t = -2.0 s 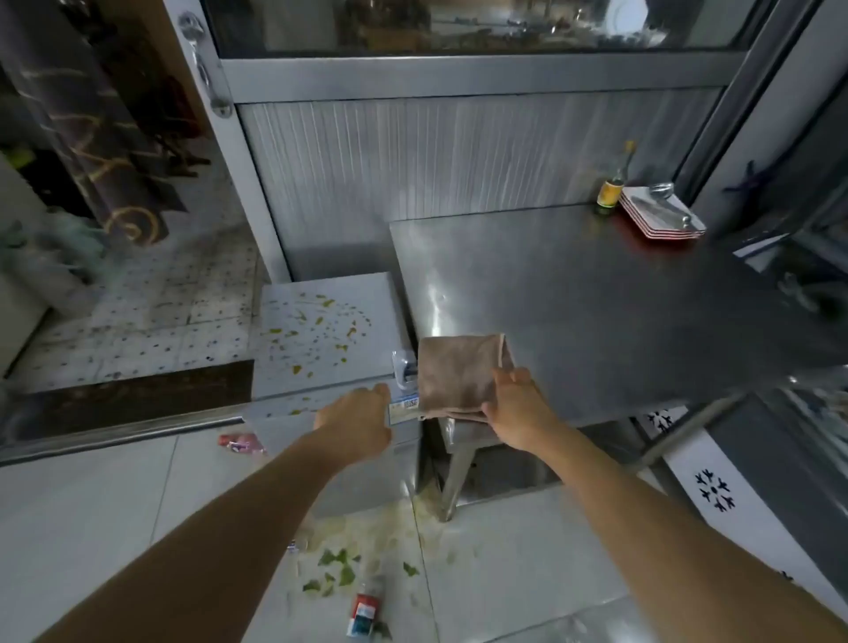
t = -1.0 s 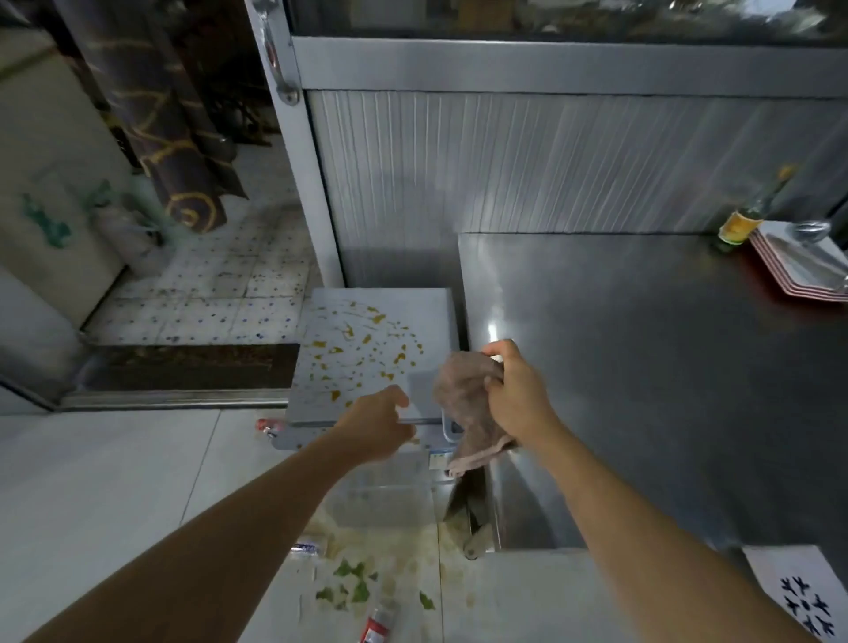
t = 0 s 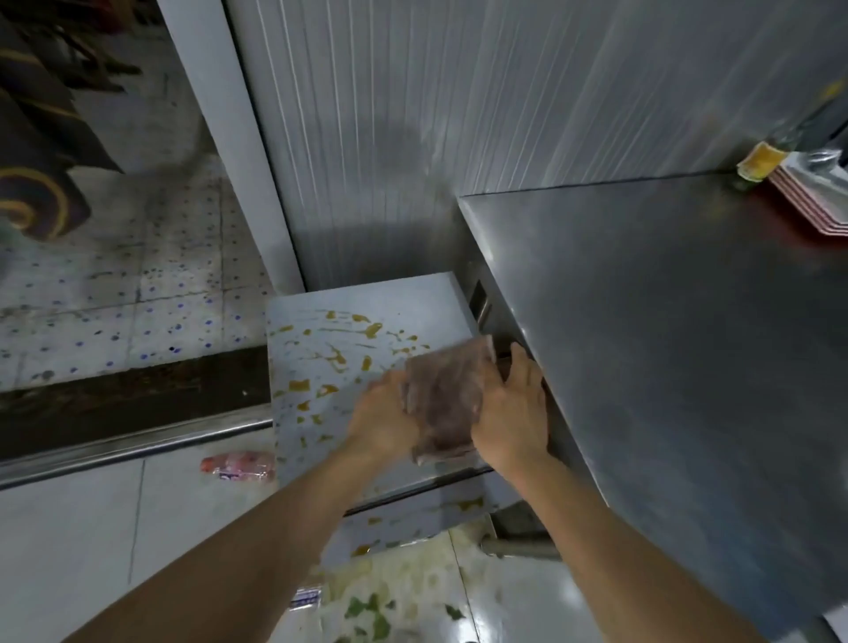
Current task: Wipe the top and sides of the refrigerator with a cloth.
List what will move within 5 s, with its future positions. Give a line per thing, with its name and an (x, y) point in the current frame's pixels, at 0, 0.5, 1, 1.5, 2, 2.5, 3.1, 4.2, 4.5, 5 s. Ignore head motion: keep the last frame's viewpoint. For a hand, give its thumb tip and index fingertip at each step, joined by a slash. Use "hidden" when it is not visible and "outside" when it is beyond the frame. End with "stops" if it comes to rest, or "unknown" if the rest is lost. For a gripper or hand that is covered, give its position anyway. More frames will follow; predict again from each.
brown cleaning cloth: (448, 398) (445, 365) (423, 313) (403, 306) (391, 311) (325, 341) (335, 364) (481, 427) (509, 471) (494, 462)
left hand: (418, 408)/(412, 374) (342, 313)/(345, 290) (333, 310)/(334, 291) (283, 319)/(291, 298) (266, 332)/(276, 307) (242, 352)/(246, 313) (251, 380)/(254, 340) (347, 444)/(364, 415) (339, 457)/(356, 426) (301, 496)/(320, 453)
right hand: (475, 398)/(483, 343) (408, 356)/(426, 320) (383, 305)/(391, 275) (371, 293)/(372, 268) (358, 299)/(363, 272) (290, 340)/(290, 306) (303, 369)/(303, 334) (461, 407)/(478, 374) (490, 509)/(496, 451) (469, 453)/(475, 412)

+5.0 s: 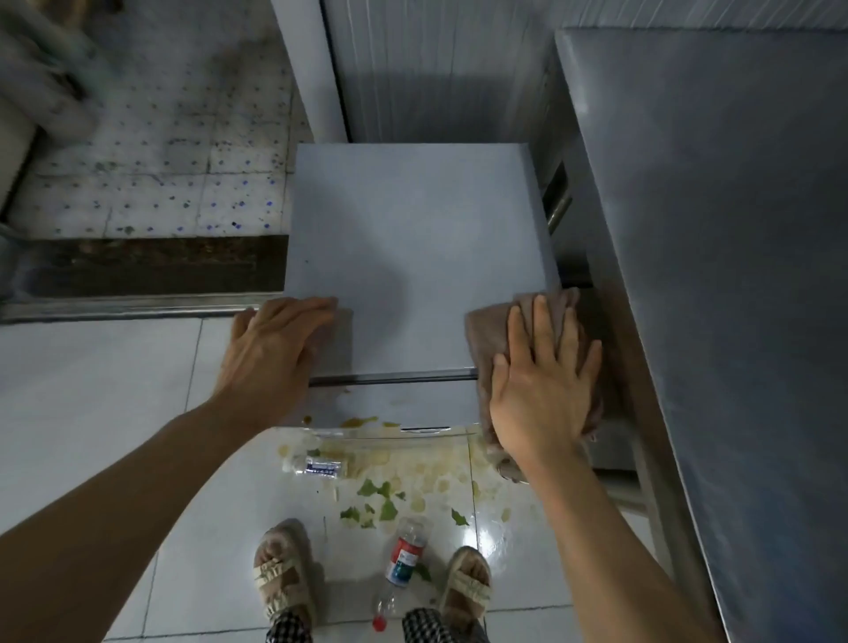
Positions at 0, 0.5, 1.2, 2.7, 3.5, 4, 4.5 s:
brown cleaning cloth: (527, 369) (347, 363) (326, 363) (539, 335) (519, 215) (504, 151) (330, 164)
left hand: (302, 354)/(329, 315) (266, 331)/(296, 295) (208, 354)/(235, 301) (357, 332)/(385, 297) (398, 206)/(388, 172) (395, 207)/(388, 175) (261, 203)/(276, 195)
right hand: (498, 351)/(517, 310) (279, 382)/(297, 332) (262, 412)/(272, 378) (502, 332)/(527, 294) (487, 205)/(519, 174) (476, 146)/(487, 136) (286, 185)/(293, 165)

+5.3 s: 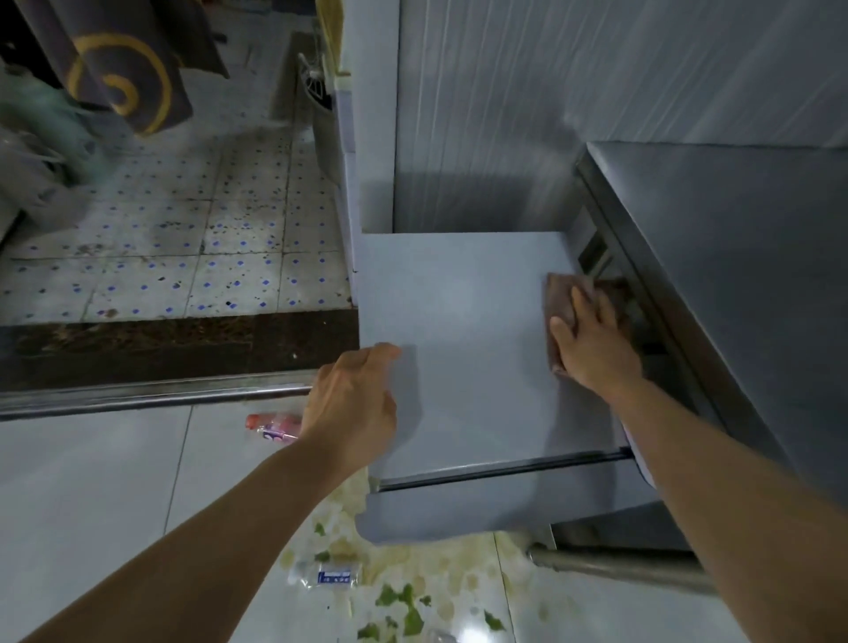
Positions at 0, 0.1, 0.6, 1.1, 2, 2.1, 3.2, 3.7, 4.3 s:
brown cleaning cloth: (575, 316) (574, 313) (546, 421) (523, 478) (639, 447) (637, 447) (559, 525) (616, 523) (397, 500)
left hand: (377, 387)/(395, 338) (367, 393)/(388, 344) (373, 438)/(391, 398) (355, 472)/(377, 422) (453, 546)/(451, 495) (455, 554)/(450, 490) (386, 547)/(388, 511) (368, 552)/(376, 523) (314, 575)/(312, 588)
right hand: (555, 317)/(577, 284) (549, 312)/(572, 282) (514, 451)/(520, 392) (484, 513)/(500, 459) (630, 516)/(631, 443) (624, 514)/(633, 444) (519, 518)/(547, 514) (571, 510)/(617, 509) (360, 517)/(345, 501)

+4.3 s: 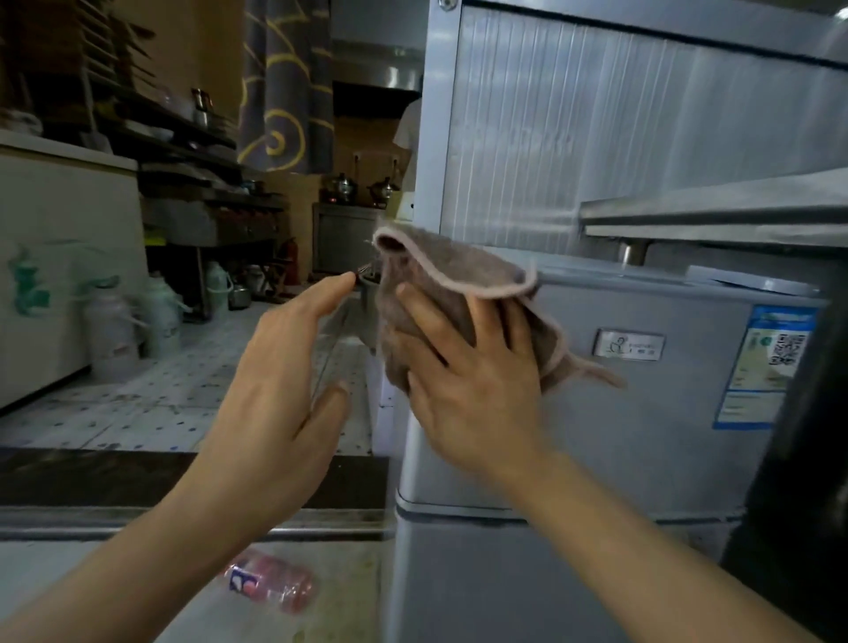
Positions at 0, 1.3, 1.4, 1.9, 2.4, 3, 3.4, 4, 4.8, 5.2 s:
brown cleaning cloth: (461, 308) (780, 361) (785, 369) (782, 419) (565, 451) (510, 390) (456, 496) (598, 536) (622, 538) outside
left hand: (344, 381)/(366, 271) (440, 417)/(410, 380) (437, 416)/(407, 380) (421, 482)/(403, 452) (432, 486)/(414, 466) (389, 546)/(389, 472) (353, 571)/(359, 502) (428, 505)/(416, 483) (439, 533)/(398, 484) outside
right hand: (410, 359)/(397, 313) (715, 371)/(772, 322) (719, 379)/(776, 333) (702, 419)/(766, 370) (508, 481)/(519, 416) (454, 410)/(460, 346) (425, 534)/(387, 494) (533, 546)/(533, 498) (600, 560)/(592, 503) outside/(546, 600)

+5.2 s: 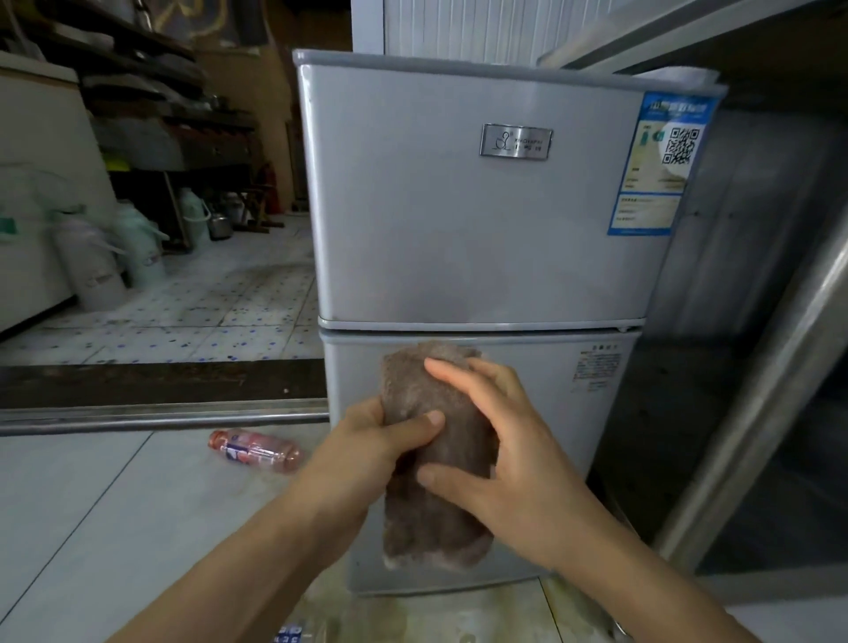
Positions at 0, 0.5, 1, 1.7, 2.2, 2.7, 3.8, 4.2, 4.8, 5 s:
brown cleaning cloth: (435, 453) (440, 458) (473, 453) (390, 331) (588, 348) (584, 336) (475, 387) (531, 384) (366, 395) (373, 483)
left hand: (445, 419)/(460, 412) (407, 398)/(412, 388) (440, 437)/(412, 412) (332, 310)/(327, 301) (328, 314)/(330, 315) (327, 315)/(321, 312) (337, 364)/(339, 361) (338, 393)/(340, 384) (266, 444)/(271, 401) (272, 458)/(278, 420)
right hand: (412, 465)/(421, 357) (468, 489)/(481, 373) (493, 437)/(515, 449) (358, 343)/(350, 325) (581, 350)/(583, 325) (545, 349)/(570, 314) (418, 418)/(442, 369) (482, 397)/(528, 355) (339, 418)/(323, 402) (363, 516)/(339, 506)

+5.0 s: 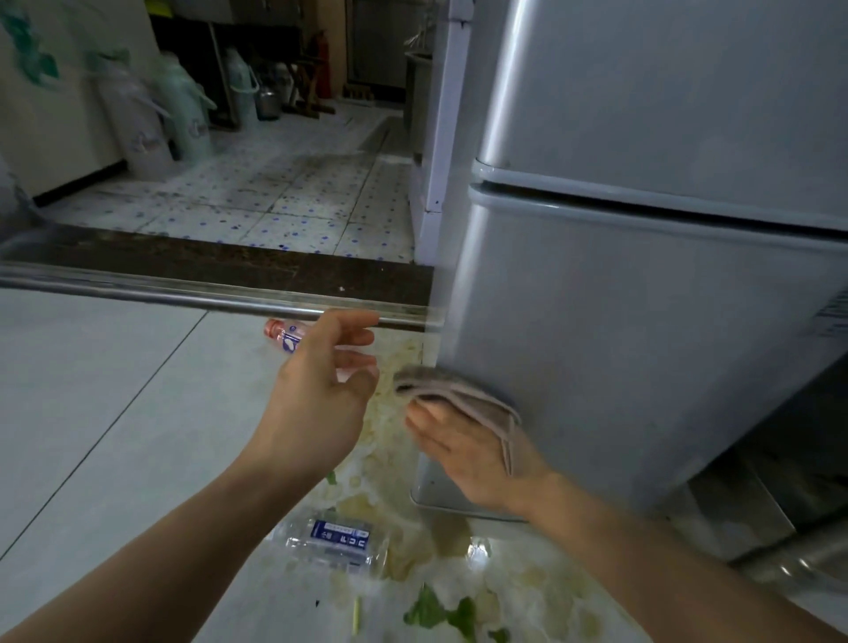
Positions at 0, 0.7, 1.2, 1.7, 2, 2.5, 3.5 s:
brown cleaning cloth: (464, 404) (537, 429) (650, 395) (775, 367) (701, 433) (739, 410) (639, 465)
left hand: (369, 360)/(381, 313) (462, 352)/(448, 335) (459, 350)/(444, 335) (453, 382)/(441, 355) (451, 389)/(443, 369) (448, 393)/(455, 380) (437, 414)/(430, 408)
right hand: (451, 439)/(420, 422) (566, 466)/(505, 433) (616, 426)/(634, 377) (739, 383)/(797, 350) (666, 448)/(731, 419) (730, 406)/(824, 379) (595, 495)/(615, 447)

